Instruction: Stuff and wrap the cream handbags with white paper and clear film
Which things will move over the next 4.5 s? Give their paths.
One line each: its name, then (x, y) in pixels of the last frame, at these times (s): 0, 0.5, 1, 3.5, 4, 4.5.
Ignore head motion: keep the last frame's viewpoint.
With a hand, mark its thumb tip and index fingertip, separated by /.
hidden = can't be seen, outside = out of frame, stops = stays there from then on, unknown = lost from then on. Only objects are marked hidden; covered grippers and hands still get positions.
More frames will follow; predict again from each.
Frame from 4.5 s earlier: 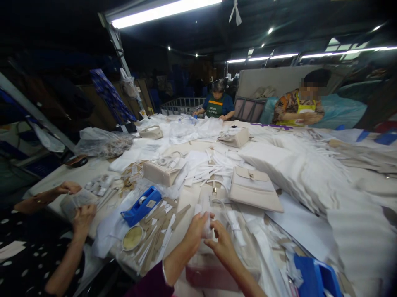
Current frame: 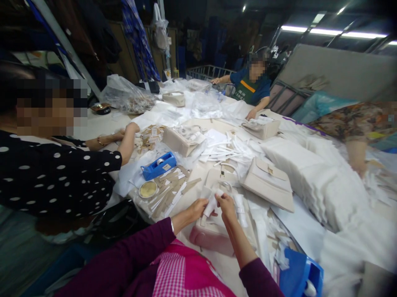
white paper strap wrap: (212, 203) (212, 202) (214, 201) (222, 200) (221, 199) hidden
left hand: (213, 201)/(216, 205) (215, 203)/(214, 205) (217, 204)/(216, 204) (225, 205)/(218, 208) (223, 203)/(216, 207) unknown
right hand: (216, 195)/(218, 199) (216, 195)/(218, 195) (216, 197)/(218, 189) outside/(320, 289) unknown

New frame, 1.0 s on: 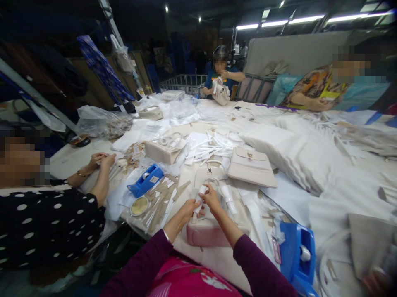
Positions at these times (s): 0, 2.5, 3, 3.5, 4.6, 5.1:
strip of clear tape: hidden hidden hidden (254, 199) (204, 204) (200, 204)
right hand: (201, 194)/(202, 187) (326, 266)/(316, 253) unknown

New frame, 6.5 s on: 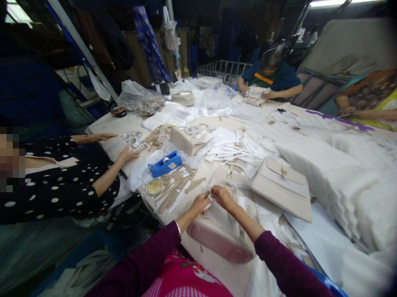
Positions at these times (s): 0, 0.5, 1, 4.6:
right hand: (214, 196)/(211, 196) (214, 195)/(210, 194) (210, 195)/(208, 195) (214, 200)/(217, 202)

